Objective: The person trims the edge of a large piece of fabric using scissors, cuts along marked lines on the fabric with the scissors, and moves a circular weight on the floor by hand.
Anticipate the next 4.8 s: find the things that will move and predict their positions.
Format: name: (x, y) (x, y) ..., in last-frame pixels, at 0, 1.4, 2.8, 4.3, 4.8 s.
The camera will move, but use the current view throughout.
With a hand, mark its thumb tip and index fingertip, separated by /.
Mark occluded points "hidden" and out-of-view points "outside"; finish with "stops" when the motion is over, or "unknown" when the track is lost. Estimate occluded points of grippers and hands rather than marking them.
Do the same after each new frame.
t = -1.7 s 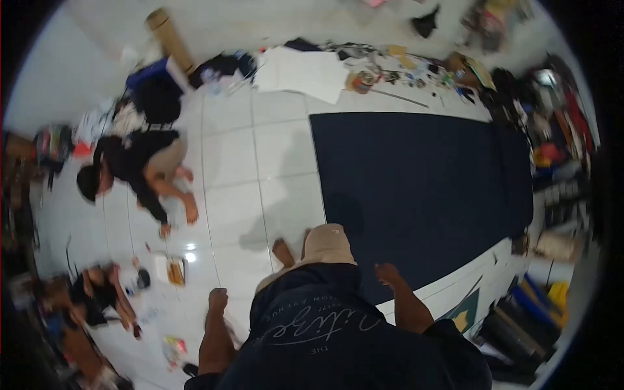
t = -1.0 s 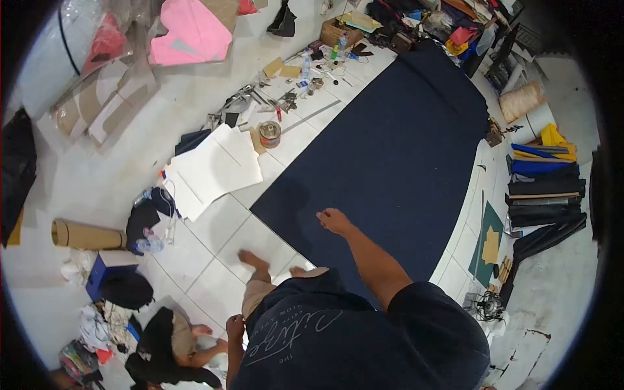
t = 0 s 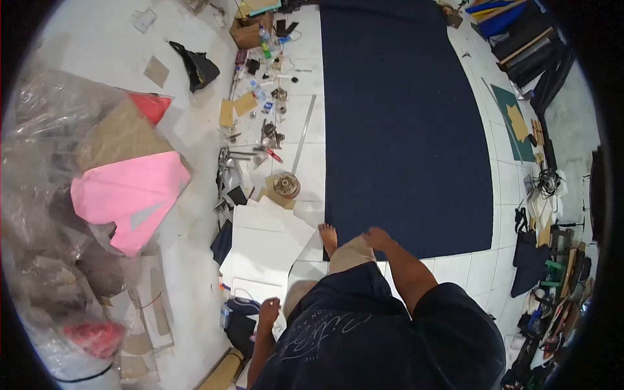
round tin can used as a weight: (286, 186) (294, 190) (408, 273) stops
left hand: (278, 300)/(277, 300) (297, 280)/(290, 278) (332, 305)/(326, 295) (337, 303)/(335, 293) (343, 314)/(340, 301)
right hand: (362, 234)/(368, 233) (292, 191)/(295, 186) (410, 274)/(414, 275) (333, 344)/(333, 342) (346, 344)/(353, 342)

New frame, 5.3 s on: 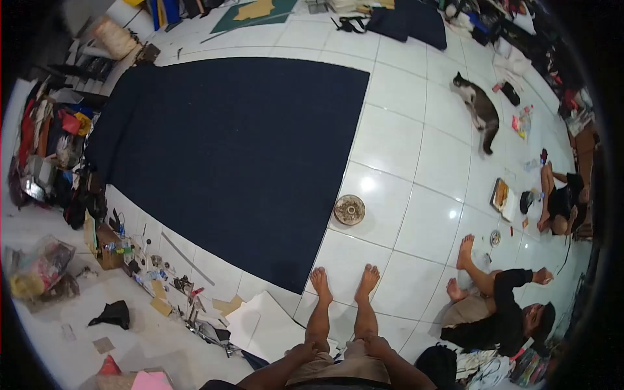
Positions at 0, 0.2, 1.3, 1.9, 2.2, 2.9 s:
left hand: (320, 353)/(313, 342) (313, 349)/(306, 344) (311, 267)/(309, 270) (348, 205)/(342, 210) (315, 89)/(315, 98) (348, 46)/(347, 56)
right hand: (363, 345)/(364, 344) (365, 341)/(368, 337) (463, 265)/(458, 264) (483, 162)/(474, 162) (460, 101)/(460, 106) (410, 11)/(416, 18)

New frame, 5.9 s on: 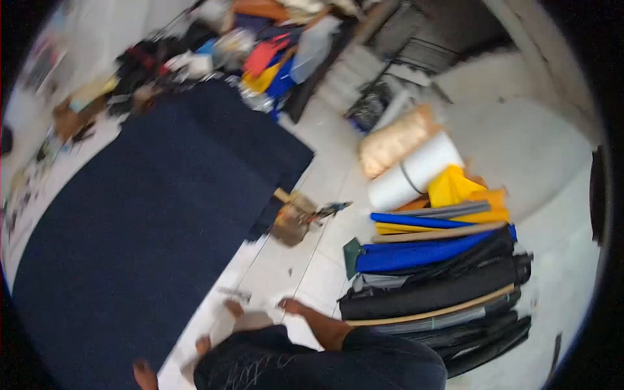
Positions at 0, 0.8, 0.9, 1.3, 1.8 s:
left hand: (139, 349)/(139, 348) (193, 382)/(189, 384) outside outside unknown
right hand: (282, 306)/(281, 305) (228, 282)/(231, 281) (209, 302)/(213, 300) outside unknown

